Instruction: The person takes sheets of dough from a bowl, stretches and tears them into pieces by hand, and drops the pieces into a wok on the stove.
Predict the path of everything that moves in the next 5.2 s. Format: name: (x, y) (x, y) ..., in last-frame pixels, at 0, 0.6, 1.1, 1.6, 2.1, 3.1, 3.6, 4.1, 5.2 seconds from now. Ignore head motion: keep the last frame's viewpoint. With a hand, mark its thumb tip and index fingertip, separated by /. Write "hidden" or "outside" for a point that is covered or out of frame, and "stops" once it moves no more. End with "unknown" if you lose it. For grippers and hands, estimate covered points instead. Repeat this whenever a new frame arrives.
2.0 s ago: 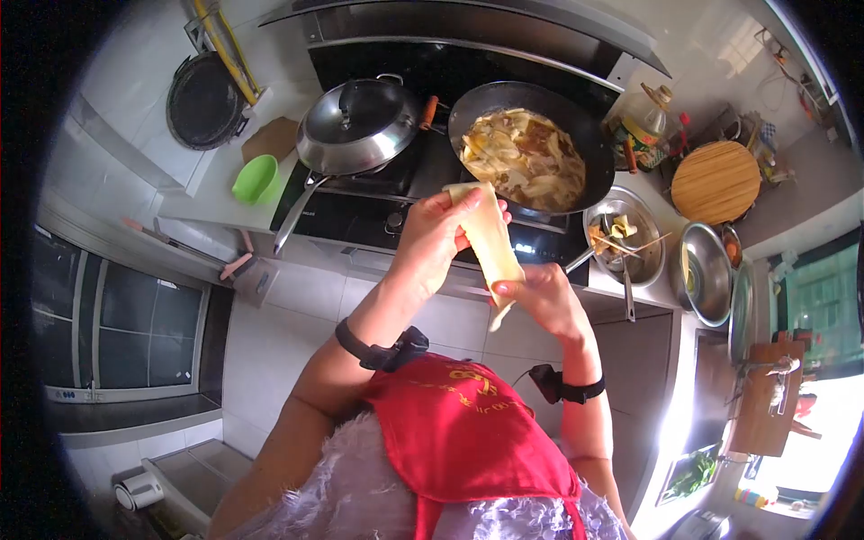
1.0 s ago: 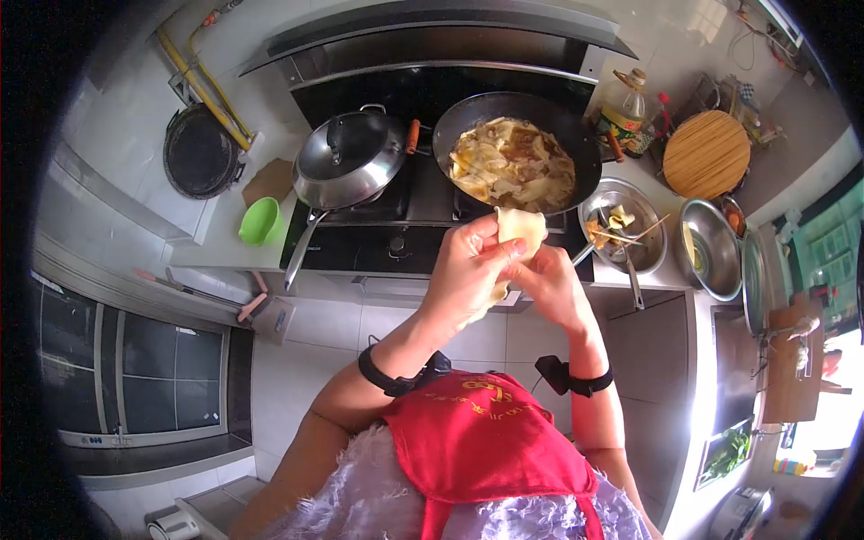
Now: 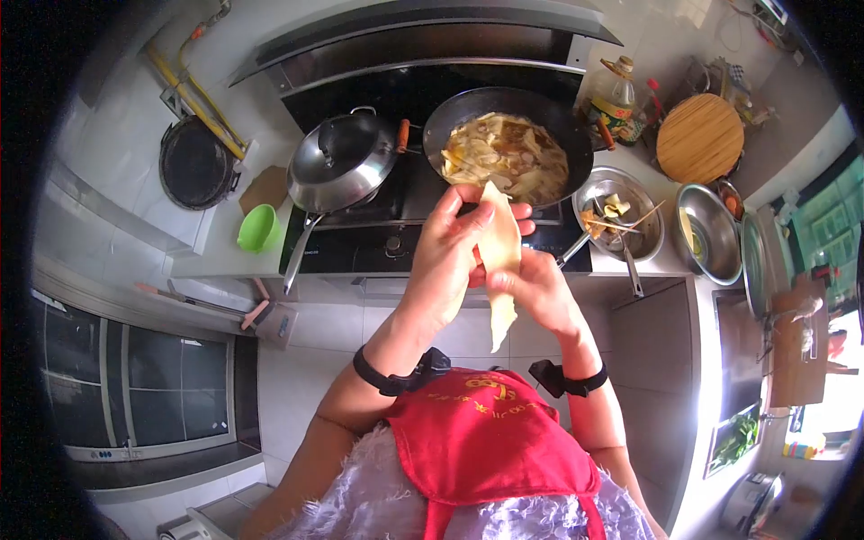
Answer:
pale dough sheet: (499, 250) (488, 244) (484, 236) (487, 219) (486, 224) (551, 200) (561, 168) (548, 27) (468, 14)
left hand: (490, 203)/(502, 200) (481, 184)/(481, 168) (438, 142)/(456, 139) (459, 219)/(501, 232) (490, 224)/(492, 184) (526, 139)/(527, 120) (517, 119)/(542, 116) (485, 30)/(556, 65) outside
right hand: (490, 270)/(479, 269) (491, 282)/(479, 295) (497, 286)/(475, 293) (494, 206)/(470, 172) (521, 194)/(467, 217) (579, 237)/(553, 232) (589, 183)/(563, 171) (555, 5)/(532, 9) (542, 103)/(530, 111)

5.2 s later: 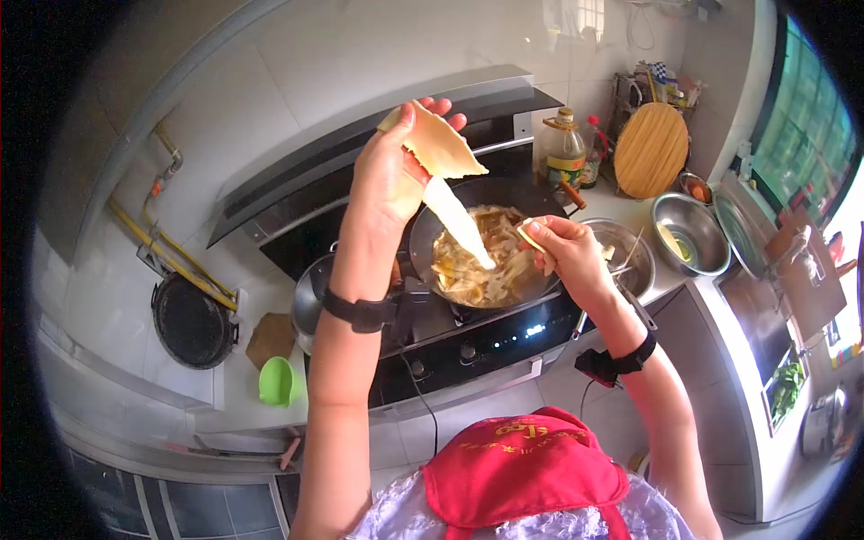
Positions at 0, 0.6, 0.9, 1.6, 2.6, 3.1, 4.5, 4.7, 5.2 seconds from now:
pale dough sheet: (439, 155) (458, 152) (462, 157) (463, 152) (456, 176) (494, 172) (492, 146) (491, 152) (507, 149)
left hand: (411, 104)/(433, 103) (507, 167)/(487, 130) (502, 160)/(484, 127) (499, 155)/(482, 122) (462, 142)/(477, 140) (490, 137)/(502, 129) (530, 174)/(488, 93) (522, 163)/(480, 89) (543, 172)/(498, 99)
right hand: (530, 222)/(520, 230) (509, 175)/(508, 159) (521, 184)/(516, 181) (528, 181)/(528, 184) (503, 160)/(492, 182) (496, 197)/(483, 202) (534, 193)/(531, 201) (540, 204)/(537, 211) (542, 196)/(530, 191)

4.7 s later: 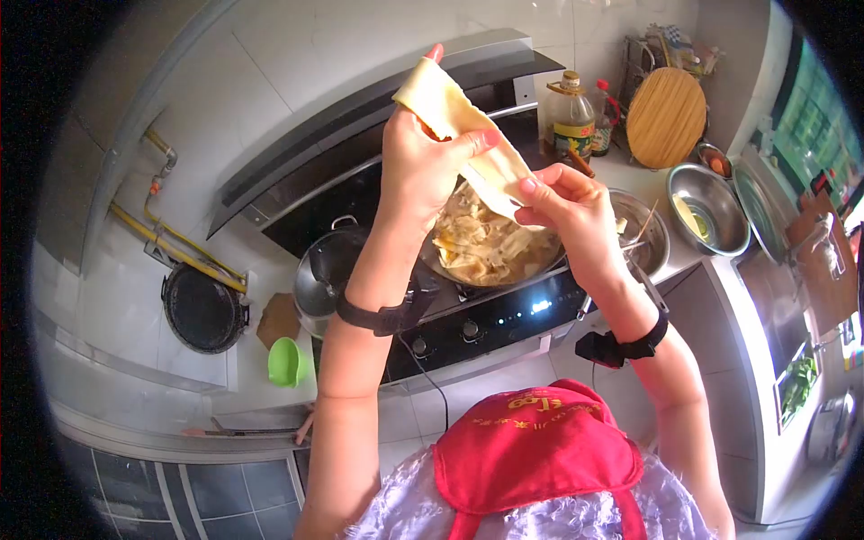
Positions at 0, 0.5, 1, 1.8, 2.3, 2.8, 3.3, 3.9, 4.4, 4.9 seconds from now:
pale dough sheet: (462, 124) (479, 119) (473, 125) (505, 146) (496, 145) (493, 151) (490, 159) (478, 180) (470, 135) (439, 111)
left hand: (497, 134)/(445, 54) (521, 144)/(469, 63) (516, 148)/(458, 59) (487, 90)/(526, 93) (481, 96)/(499, 87) (488, 100)/(484, 79) (486, 102)/(486, 80) (472, 109)/(468, 86) (500, 154)/(445, 69) (472, 125)/(402, 57)
right hand: (523, 180)/(520, 188) (520, 173)/(510, 166) (514, 190)/(519, 188) (521, 168)/(505, 155) (515, 181)/(504, 183) (508, 188)/(503, 193) (500, 200)/(494, 202) (497, 213)/(492, 219) (501, 197)/(504, 193) (502, 207)/(500, 192)

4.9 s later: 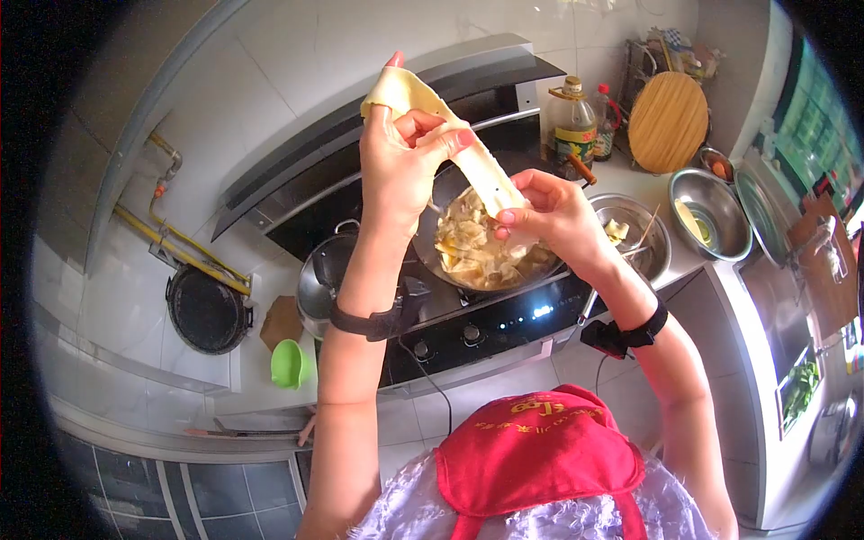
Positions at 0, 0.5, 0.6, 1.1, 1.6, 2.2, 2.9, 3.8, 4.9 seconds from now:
pale dough sheet: (439, 119) (436, 114) (423, 122) (435, 154) (484, 175) (523, 205) (518, 170) (376, 307) (365, 315)
small torn dough piece: hidden hidden hidden hidden hidden hidden (527, 302) (552, 298) (523, 329)
left hand: (471, 133)/(402, 66) (472, 127)/(451, 80) (444, 108)/(434, 77) (458, 135)/(463, 111) (496, 175)/(514, 186) (531, 290)/(539, 299) (470, 194)/(479, 196) (382, 311)/(392, 304) (362, 319)/(382, 313)
right hand: (500, 213)/(499, 198) (486, 189)/(484, 186) (485, 193)/(486, 194) (509, 171)/(508, 166) (509, 137)/(468, 173) (518, 152)/(498, 143) (522, 147)/(502, 142) (552, 307)/(561, 309) (517, 324)/(521, 327)

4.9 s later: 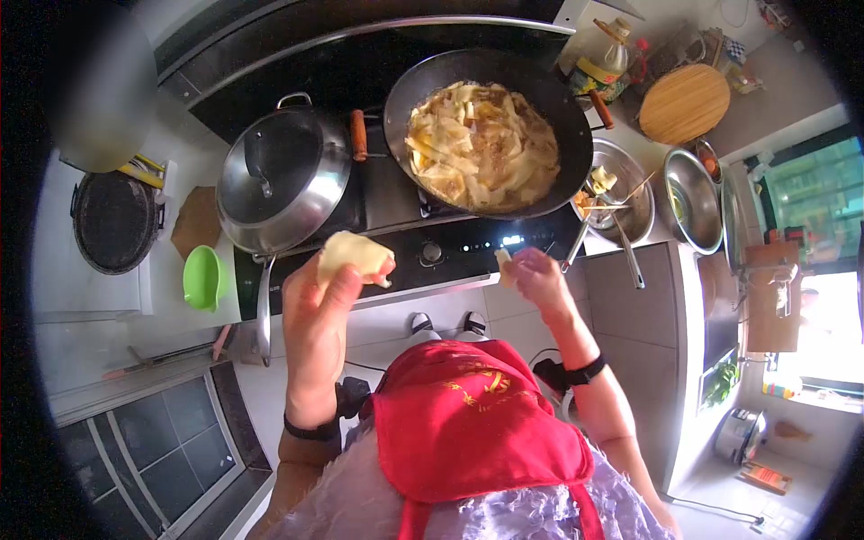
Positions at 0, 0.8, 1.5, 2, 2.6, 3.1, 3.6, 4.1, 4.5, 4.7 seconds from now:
pale dough sheet: (354, 256) (536, 230) (575, 215) (413, 157) (532, 183) (520, 208) (558, 159) (501, 92) hidden hidden
left hand: (353, 268)/(378, 252) (523, 281)/(524, 282) (463, 295)/(462, 297) (426, 163)/(432, 158) (531, 163)/(521, 170) (449, 186)/(443, 193) (429, 196)/(437, 184) (378, 255)/(387, 252) (395, 272)/(403, 264) (441, 268)/(444, 260)
right hand: (509, 264)/(510, 267) (553, 212)/(527, 198) (660, 163)/(642, 148) (578, 184)/(584, 192) (581, 154)/(511, 136) (586, 229)/(582, 238) (571, 125)/(572, 139) (530, 106)/(524, 107) (606, 167)/(593, 169) (661, 183)/(656, 185)

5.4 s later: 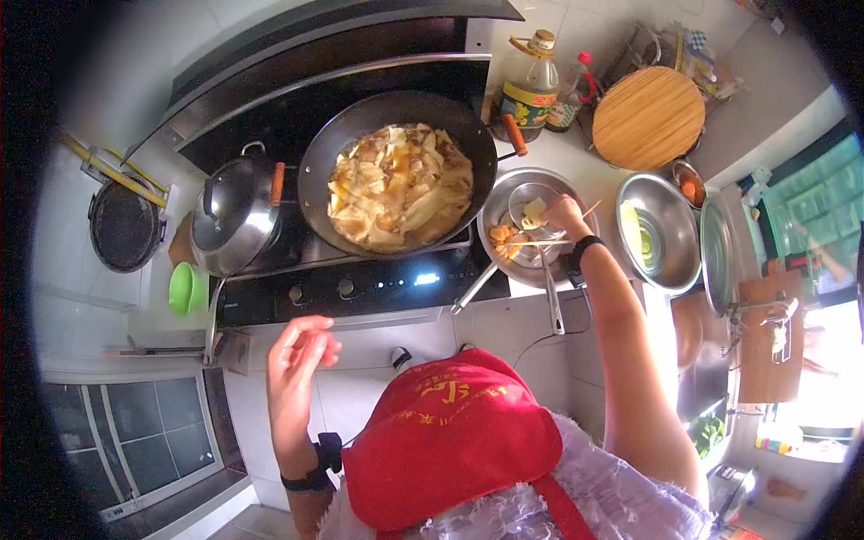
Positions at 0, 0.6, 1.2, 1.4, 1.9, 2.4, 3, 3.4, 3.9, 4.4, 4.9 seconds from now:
pale dough sheet: (535, 212) (547, 170) (408, 277) (403, 247) (358, 290) (346, 293) (340, 296) (333, 288) (329, 293) (328, 304) (305, 290)
left hand: (323, 334)/(329, 325) (367, 297)/(380, 289) (439, 259)/(448, 245) (409, 272)/(419, 257) (366, 293)/(381, 281) (341, 306)/(360, 284) (322, 264)/(328, 244) (268, 210)/(289, 210) (259, 208)/(296, 224) (270, 275)/(331, 290) (270, 253)/(296, 239)
right hand: (541, 215)/(550, 207) (580, 143)/(583, 148) (415, 217)/(415, 192) (402, 203)/(407, 182) (368, 251)/(369, 228) (396, 247)/(397, 250) (372, 339)/(374, 348) (391, 348)/(388, 359) (346, 335)/(327, 324) (316, 302)/(315, 299) (316, 323)/(315, 326)

